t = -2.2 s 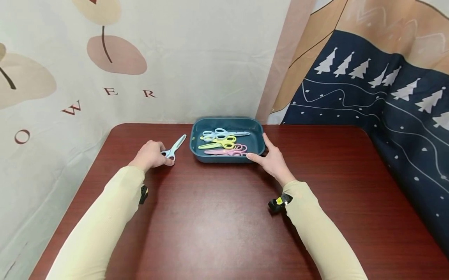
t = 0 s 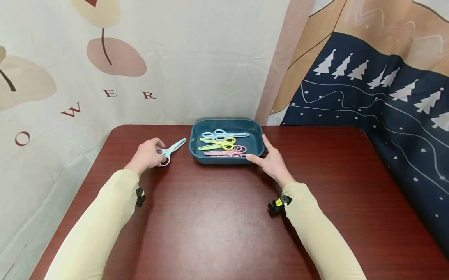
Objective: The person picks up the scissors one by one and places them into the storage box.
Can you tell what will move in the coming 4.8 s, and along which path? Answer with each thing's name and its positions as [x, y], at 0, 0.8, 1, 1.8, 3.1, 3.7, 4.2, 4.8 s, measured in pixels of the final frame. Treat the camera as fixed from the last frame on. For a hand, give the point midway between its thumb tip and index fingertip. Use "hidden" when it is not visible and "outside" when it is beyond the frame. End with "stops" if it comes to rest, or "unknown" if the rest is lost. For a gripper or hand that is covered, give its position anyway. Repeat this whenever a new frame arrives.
light blue scissors: [170, 150] [168, 144] [167, 142] [165, 137] [173, 126] [179, 124] [186, 123] [193, 122]
left hand: [158, 153] [155, 144] [155, 141] [153, 135] [160, 124] [166, 122] [173, 121] [180, 119]

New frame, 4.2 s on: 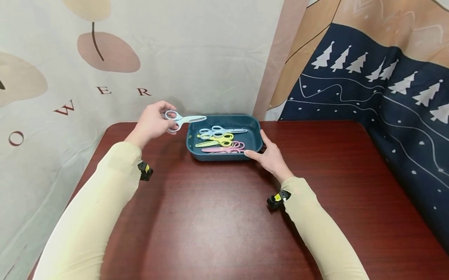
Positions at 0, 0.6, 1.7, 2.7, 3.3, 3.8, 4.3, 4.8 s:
light blue scissors: [183, 120] [190, 118] [208, 117] [222, 121] [228, 127] [230, 130] [231, 131] [236, 139]
left hand: [169, 117] [176, 116] [195, 111] [211, 117] [218, 120] [222, 121] [222, 123] [220, 126]

